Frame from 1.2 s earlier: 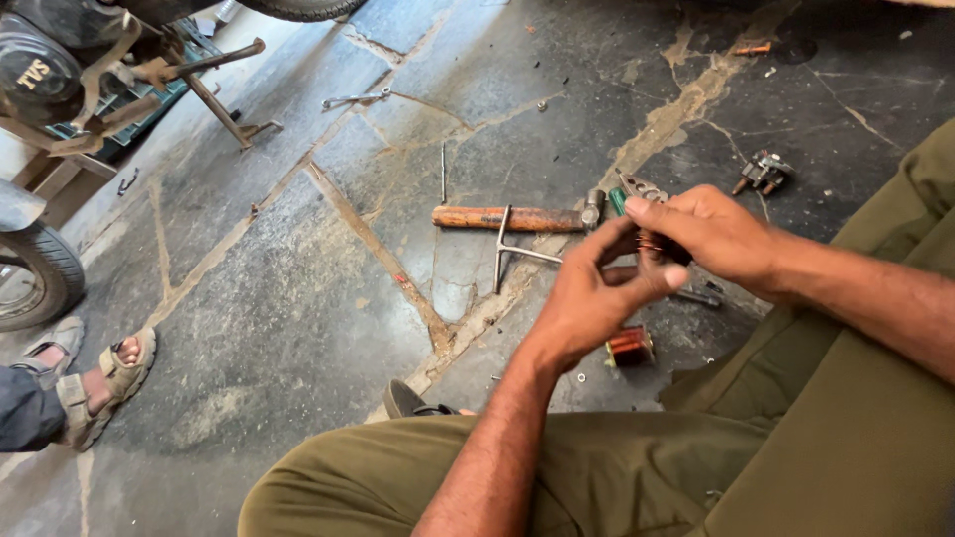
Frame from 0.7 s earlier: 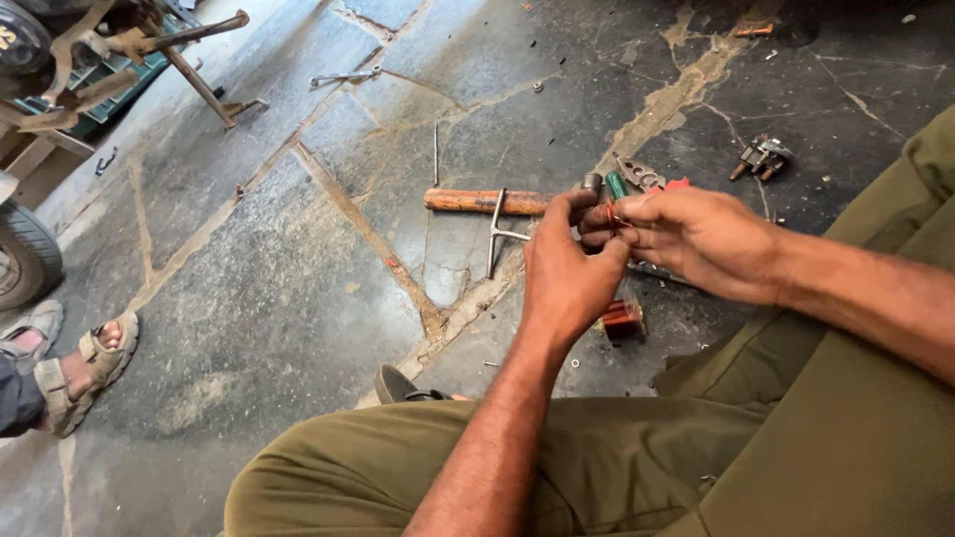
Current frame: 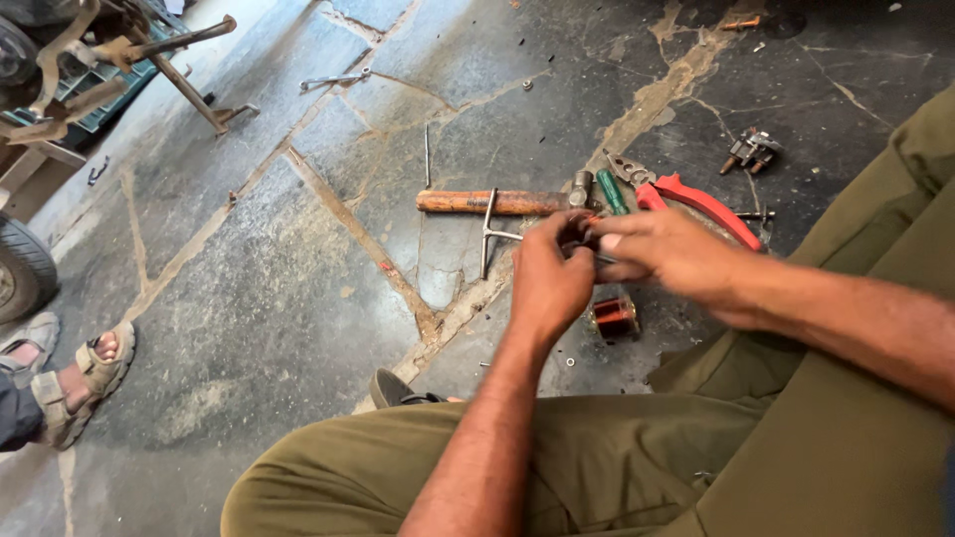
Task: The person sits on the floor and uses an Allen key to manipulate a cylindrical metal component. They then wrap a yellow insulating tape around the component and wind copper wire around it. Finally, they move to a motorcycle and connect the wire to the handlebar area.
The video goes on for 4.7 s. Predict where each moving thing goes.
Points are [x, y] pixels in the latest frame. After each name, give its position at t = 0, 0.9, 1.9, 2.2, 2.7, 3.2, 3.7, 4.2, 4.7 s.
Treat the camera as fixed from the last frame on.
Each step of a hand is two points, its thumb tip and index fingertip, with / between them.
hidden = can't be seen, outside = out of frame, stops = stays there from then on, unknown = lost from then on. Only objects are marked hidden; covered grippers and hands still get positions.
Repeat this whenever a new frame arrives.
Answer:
loose copper wire coil: [583, 231] [598, 235] hidden hidden [606, 237] [613, 223] [617, 225] [604, 201] [582, 229]
left hand: [587, 244]/[589, 207] [630, 250]/[630, 207] [606, 232]/[586, 194] [619, 247]/[559, 175] [646, 240]/[571, 177] [605, 233]/[599, 236] [632, 231]/[626, 228] [590, 202]/[594, 215] [560, 242]/[572, 234]
right hand: [608, 244]/[583, 232] [611, 231]/[610, 251] [612, 230]/[612, 199] [598, 229]/[589, 221] [615, 218]/[612, 219] [616, 205]/[611, 204] [635, 216]/[625, 205] [626, 183]/[601, 198] [605, 210]/[591, 216]

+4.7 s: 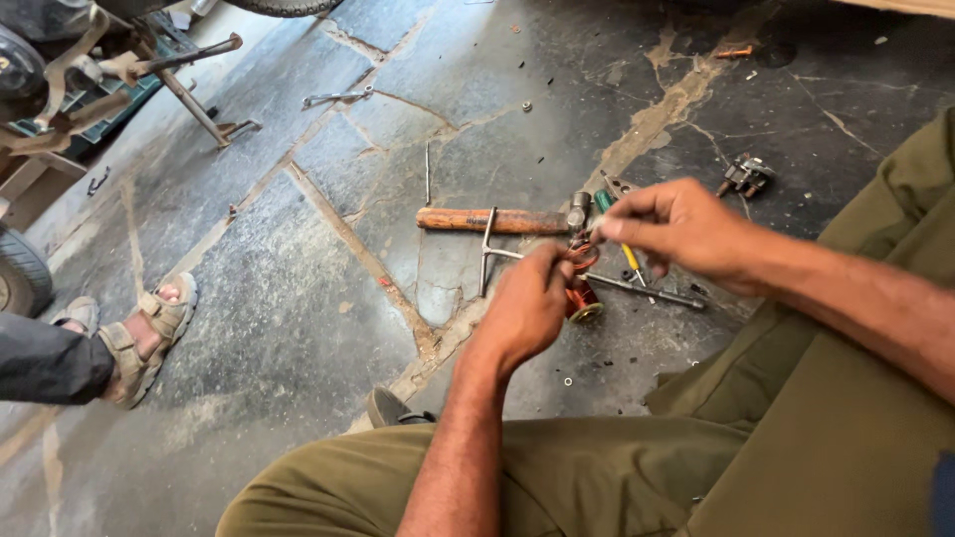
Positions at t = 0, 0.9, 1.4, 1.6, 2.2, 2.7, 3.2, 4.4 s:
loose copper wire coil: [582, 254] [572, 262] [592, 261] [600, 261] [591, 225] [535, 213] [600, 285] [691, 279]
copper-wound cylindrical spool: [580, 301] [580, 301] [580, 301] [580, 301] [580, 301] [580, 301] [636, 254] [802, 282]
left hand: [561, 266]/[572, 259] [571, 243]/[581, 237] [579, 239]/[603, 256] [605, 281]/[629, 269] [594, 234]/[619, 241] [559, 215]/[570, 211] [604, 288]/[605, 310] [748, 277]/[697, 240]
right hand: [604, 236]/[591, 241] [607, 283]/[599, 287] [618, 256]/[607, 242] [636, 219]/[627, 210] [623, 233]/[622, 222] [592, 331]/[584, 275] [622, 277]/[608, 238] [699, 229]/[685, 222]

